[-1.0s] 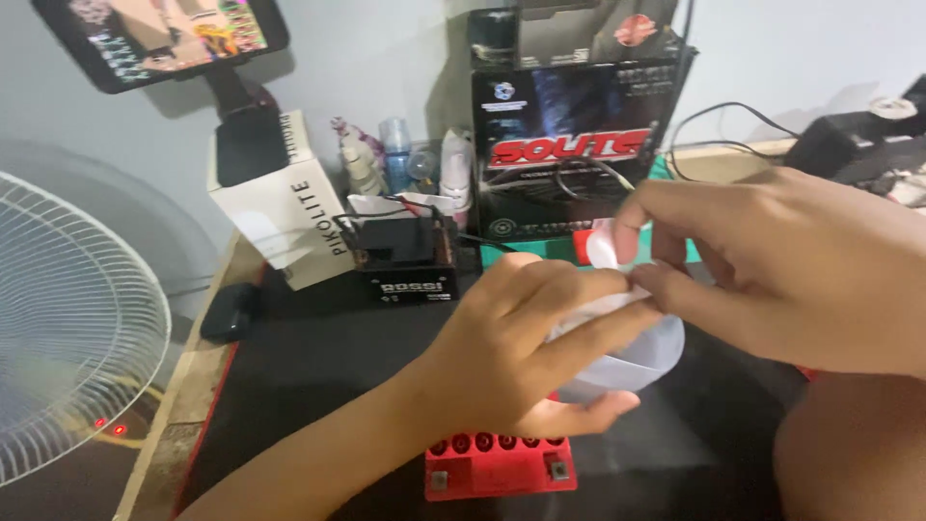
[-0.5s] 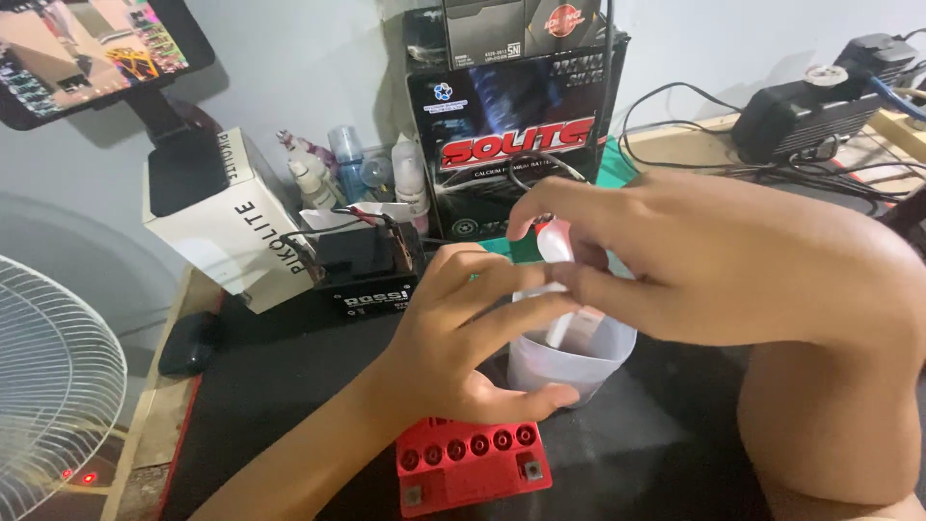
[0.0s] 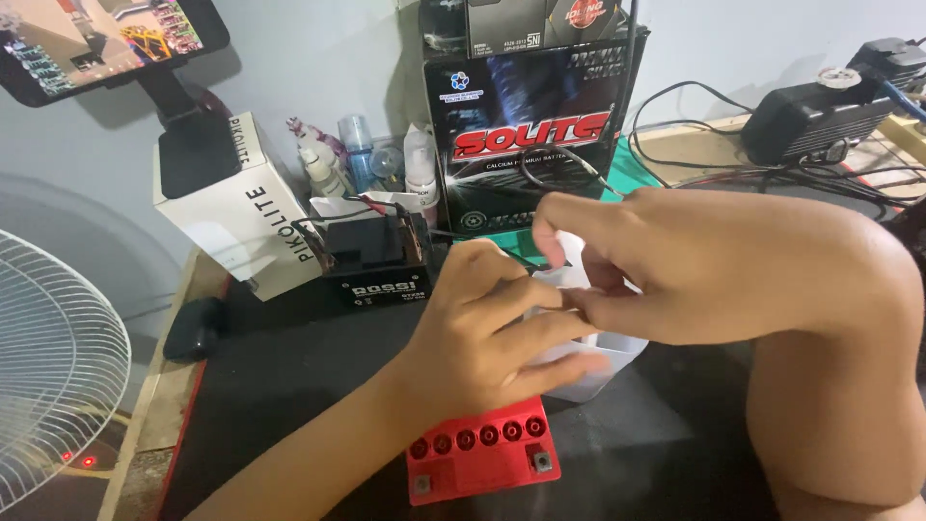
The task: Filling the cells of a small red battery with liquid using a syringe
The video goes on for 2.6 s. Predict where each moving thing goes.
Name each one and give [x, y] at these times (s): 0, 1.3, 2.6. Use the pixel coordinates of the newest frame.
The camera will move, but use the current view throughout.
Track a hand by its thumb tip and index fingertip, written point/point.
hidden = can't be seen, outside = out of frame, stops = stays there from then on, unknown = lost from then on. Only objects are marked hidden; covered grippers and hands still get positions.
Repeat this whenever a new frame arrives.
left hand: [608, 362]/[587, 327] [603, 347]/[566, 313] [628, 403]/[591, 295]
right hand: [587, 306]/[572, 273] [587, 270]/[573, 221] [603, 231]/[611, 191]

